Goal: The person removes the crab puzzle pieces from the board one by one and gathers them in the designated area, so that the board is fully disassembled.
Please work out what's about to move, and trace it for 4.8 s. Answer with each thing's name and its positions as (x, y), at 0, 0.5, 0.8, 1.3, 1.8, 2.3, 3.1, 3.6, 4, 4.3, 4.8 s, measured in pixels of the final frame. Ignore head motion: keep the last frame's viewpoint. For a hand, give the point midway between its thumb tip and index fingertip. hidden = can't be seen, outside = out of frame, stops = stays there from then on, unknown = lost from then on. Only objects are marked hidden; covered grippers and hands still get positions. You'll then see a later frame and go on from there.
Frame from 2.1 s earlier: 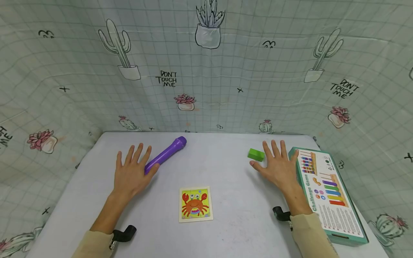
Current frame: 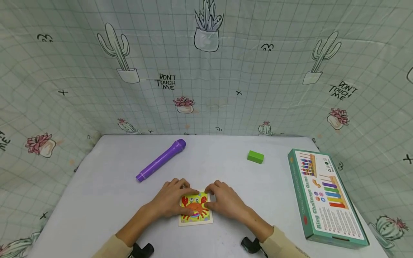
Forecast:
yellow puzzle piece with red crab claw: (203, 199) (203, 199) (203, 199) (203, 199) (204, 199) (204, 199) (204, 198) (204, 197) (204, 198) (213, 196) (236, 191)
left hand: (198, 201) (198, 203) (200, 206) (201, 208) (201, 208) (201, 208) (201, 207) (201, 211) stops
right hand: (207, 198) (207, 197) (207, 197) (207, 197) (208, 197) (208, 196) (208, 195) (207, 194) (209, 193) (217, 190) (238, 185)

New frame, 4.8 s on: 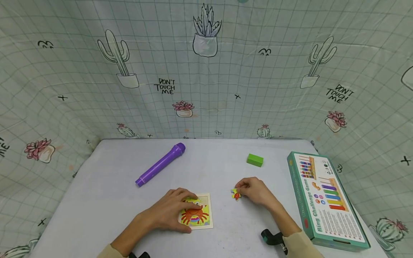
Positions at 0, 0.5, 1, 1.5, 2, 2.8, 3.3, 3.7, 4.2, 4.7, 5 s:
right hand: (238, 189) (243, 189) (243, 191) (243, 191) (238, 188) (207, 204) (204, 203) stops

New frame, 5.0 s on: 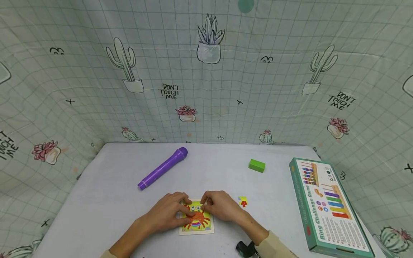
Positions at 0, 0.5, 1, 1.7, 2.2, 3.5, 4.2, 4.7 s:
yellow puzzle piece with crab eyes: (196, 206) (196, 206) (196, 206) (196, 206) (196, 206) (227, 201) (230, 200) (230, 200)
right hand: (204, 205) (204, 205) (203, 205) (204, 204) (204, 204) (235, 199) (238, 197) (238, 197)

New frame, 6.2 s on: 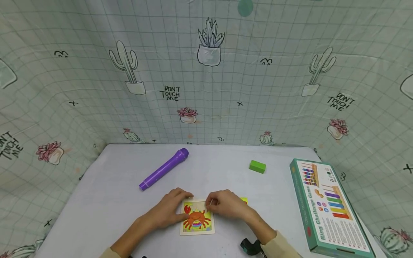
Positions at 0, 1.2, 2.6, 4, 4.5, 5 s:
yellow puzzle piece with red crab claw: (187, 209) (187, 209) (187, 209) (188, 206) (204, 193) (217, 197)
right hand: (209, 206) (194, 210) (194, 204) (196, 200) (210, 188) (221, 192)

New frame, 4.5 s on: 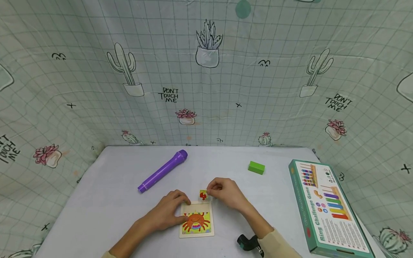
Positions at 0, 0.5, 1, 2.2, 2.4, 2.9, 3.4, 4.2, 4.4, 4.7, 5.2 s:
yellow puzzle piece with red crab claw: (203, 195) (216, 199) stops
right hand: (209, 190) (220, 193) (223, 196) (222, 197) (222, 196) (211, 211) (210, 216) stops

